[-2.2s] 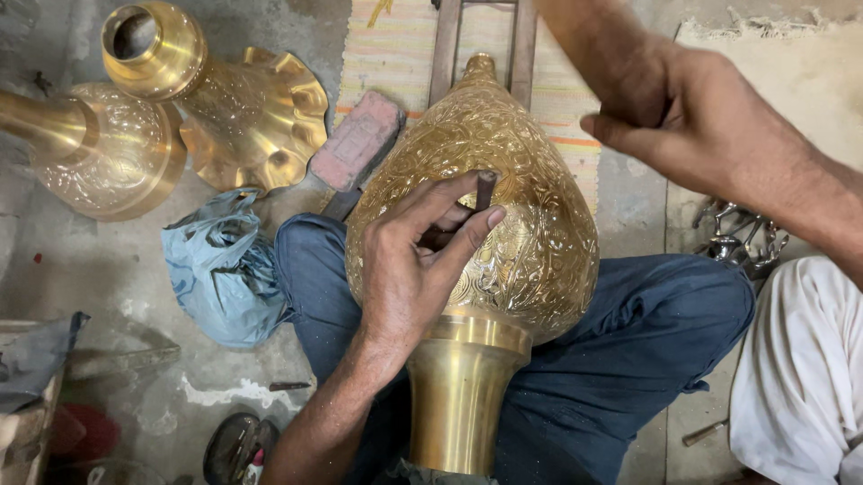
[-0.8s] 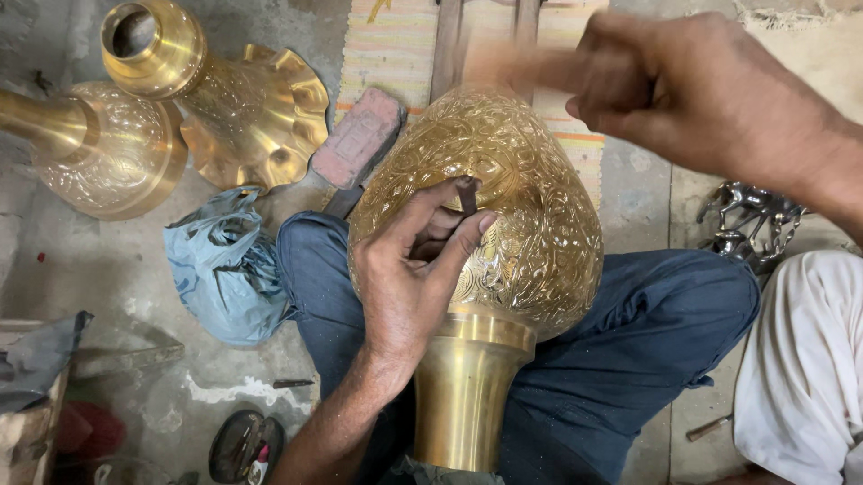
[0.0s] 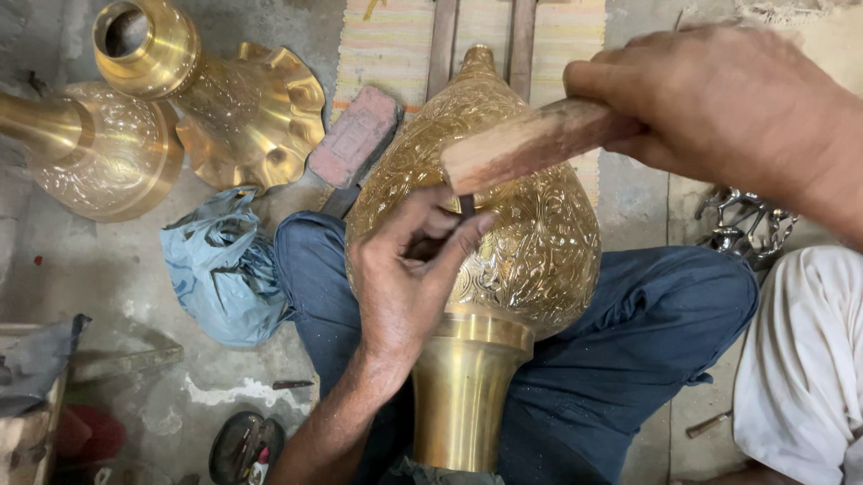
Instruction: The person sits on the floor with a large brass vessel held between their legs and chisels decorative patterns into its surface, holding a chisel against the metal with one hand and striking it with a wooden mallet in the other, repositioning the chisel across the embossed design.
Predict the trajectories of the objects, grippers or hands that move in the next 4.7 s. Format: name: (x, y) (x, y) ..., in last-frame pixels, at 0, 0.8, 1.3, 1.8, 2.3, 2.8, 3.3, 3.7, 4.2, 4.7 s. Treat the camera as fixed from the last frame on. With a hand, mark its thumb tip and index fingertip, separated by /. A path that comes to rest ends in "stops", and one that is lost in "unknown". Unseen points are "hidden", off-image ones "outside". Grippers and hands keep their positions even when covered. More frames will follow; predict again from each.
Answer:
small metal chisel: (467, 206) (468, 207) (468, 208) (471, 209) (470, 208) (467, 208) (412, 170) (516, 203) (522, 214) (522, 214)
wooden stick mallet: (550, 137) (545, 138) (544, 137) (546, 121) (584, 54) (559, 81) (585, 129) (589, 188) (701, 186) (610, 214)
left hand: (480, 223)/(459, 188) (484, 226)/(464, 190) (482, 227)/(460, 190) (484, 230)/(463, 192) (484, 230)/(467, 189) (480, 231)/(462, 191) (440, 192)/(425, 154) (505, 230)/(523, 191) (505, 242)/(526, 194) (510, 242)/(528, 205)
right hand: (593, 127)/(597, 94) (599, 138)/(586, 87) (593, 133)/(594, 90) (604, 139)/(599, 96) (601, 134)/(606, 95) (607, 137)/(609, 90) (615, 158)/(636, 136) (605, 220)/(619, 175) (656, 189)/(689, 169) (636, 231)/(656, 201)

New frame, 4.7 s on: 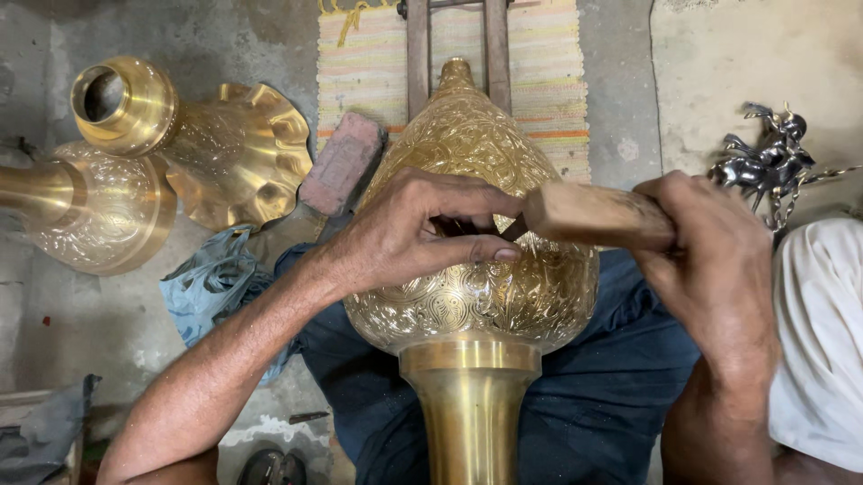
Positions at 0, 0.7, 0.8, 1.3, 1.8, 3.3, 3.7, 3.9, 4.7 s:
small metal chisel: (514, 230) (520, 231) (523, 231) (525, 234) (528, 249) (493, 231) (489, 236) (493, 227) (496, 232)
wooden stick mallet: (604, 217) (611, 229) (727, 206) (646, 228) (619, 250) (599, 196) (573, 210) (720, 138) (603, 194)
left hand: (505, 260)/(519, 220) (505, 261)/(527, 223) (506, 260)/(529, 224) (510, 263)/(533, 223) (510, 275)/(538, 238) (485, 258)/(491, 217) (487, 260)/(490, 226) (488, 257)/(495, 217) (489, 263)/(497, 224)
right hand: (632, 231)/(648, 200) (624, 238)/(644, 228) (623, 237)/(645, 227) (632, 245)/(645, 241) (638, 262)/(654, 245) (601, 204)/(615, 195) (611, 212)/(621, 188) (618, 187)/(633, 168) (616, 211)/(623, 199)

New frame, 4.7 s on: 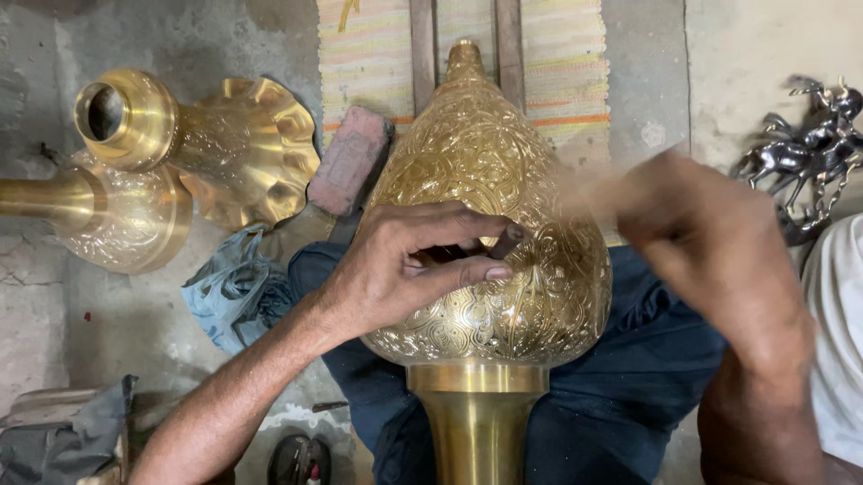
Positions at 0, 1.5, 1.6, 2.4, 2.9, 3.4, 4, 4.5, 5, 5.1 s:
small metal chisel: (503, 245) (510, 251) (507, 254) (479, 193) (481, 202) (476, 204) (485, 201) stops
wooden stick mallet: (620, 195) (681, 211) (591, 225) (582, 190) (556, 103) (549, 137) (611, 49) (602, 54) (590, 89) (562, 148)
left hand: (495, 278)/(505, 237) (492, 283)/(511, 237) (497, 280)/(515, 233) (482, 220)/(480, 176) (491, 234)/(483, 192) (485, 236)/(482, 189) (494, 234)/(488, 192) stops
right hand: (634, 213)/(642, 201) (645, 236)/(655, 195) (645, 241)/(652, 195) (625, 224)/(632, 191) (596, 126)/(595, 84) (593, 144)/(586, 115) (596, 131)/(605, 109) (602, 148)/(595, 109) (607, 159)/(616, 146) (599, 170)/(602, 135)

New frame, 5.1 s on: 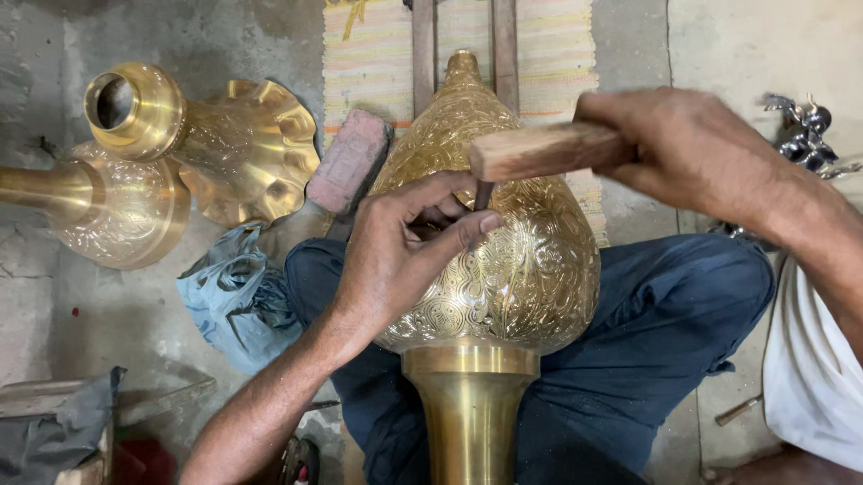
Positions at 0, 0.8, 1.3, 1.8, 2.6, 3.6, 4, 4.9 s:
small metal chisel: (481, 198) (484, 201) (482, 202) (505, 200) (503, 209) (510, 205) stops
wooden stick mallet: (554, 150) (588, 75) (594, 82) (555, 183) (575, 179) (578, 168) (597, 151) (589, 163)
left hand: (489, 226)/(482, 189) (489, 230)/(480, 190) (489, 231)/(484, 193) (504, 231)/(512, 191) (503, 238)/(504, 196) (509, 237)/(510, 197) (510, 232)/(512, 191) (505, 236)/(507, 196)
right hand: (589, 171)/(592, 138) (590, 168)/(592, 142) (598, 167)/(618, 150) (591, 214)/(579, 156) (608, 201)/(615, 167) (603, 195)/(606, 153) (606, 182)/(622, 160) (608, 187)/(615, 171)

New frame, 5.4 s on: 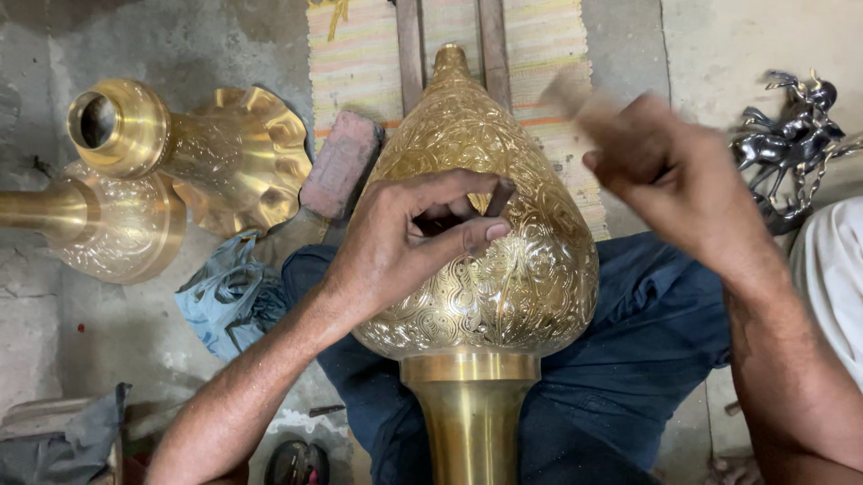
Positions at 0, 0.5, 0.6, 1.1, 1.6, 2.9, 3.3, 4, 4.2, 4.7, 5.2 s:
small metal chisel: (498, 202) (496, 206) (497, 209) (496, 210) (495, 205) (521, 226) (517, 237) (521, 230) stops
wooden stick mallet: (607, 124) (605, 127) (570, 174) (570, 177) (569, 173) (609, 157) (584, 206) (577, 194) (594, 178) (573, 194) (579, 196)
left hand: (498, 236)/(501, 191) (496, 238)/(502, 197) (495, 238)/(502, 198) (494, 237)/(500, 193) (492, 237)/(495, 195) (519, 256)/(519, 209) (522, 260)/(526, 216) (521, 258)/(524, 212) (524, 260)/(523, 222) (519, 260)/(507, 238) (521, 260)/(515, 232)
right hand: (601, 176)/(605, 153) (607, 184)/(616, 171) (608, 191)/(618, 183) (601, 193)/(596, 156) (608, 195)/(610, 161) (622, 186)/(638, 153) (614, 213)/(615, 187) (605, 202)/(620, 180) (599, 203)/(616, 180) (608, 213)/(616, 180) (601, 207)/(618, 189)

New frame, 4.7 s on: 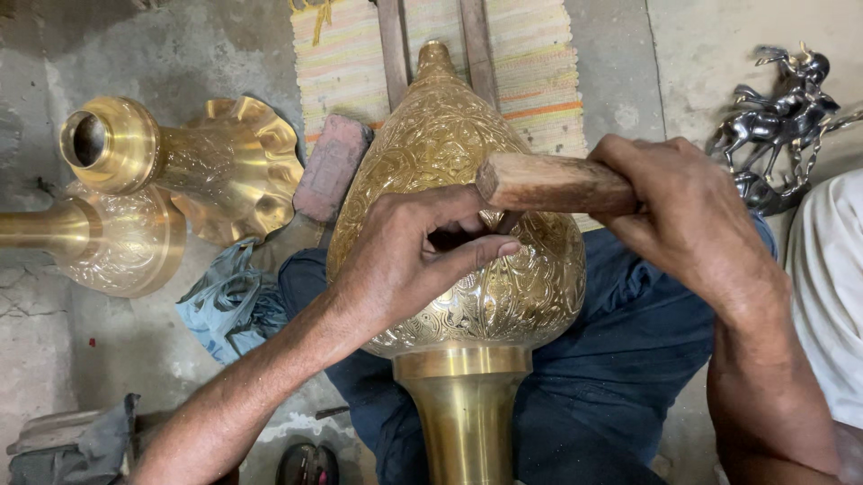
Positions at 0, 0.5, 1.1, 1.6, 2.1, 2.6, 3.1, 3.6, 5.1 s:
wooden stick mallet: (560, 185) (567, 186) (559, 188) (568, 181) (627, 134) (609, 134) (555, 190) (563, 189) (623, 113)
left hand: (506, 253)/(494, 232) (507, 253)/(501, 226) (506, 253)/(510, 215) (502, 253)/(483, 232) (503, 254)/(511, 214) (501, 255)/(496, 226) (499, 257)/(505, 215) (497, 255)/(482, 232) (496, 252)/(500, 210)
right hand: (596, 202)/(601, 168) (589, 195)/(605, 177) (591, 196)/(602, 185) (594, 190)/(609, 179) (599, 198)/(603, 176) (588, 200)/(603, 189) stops

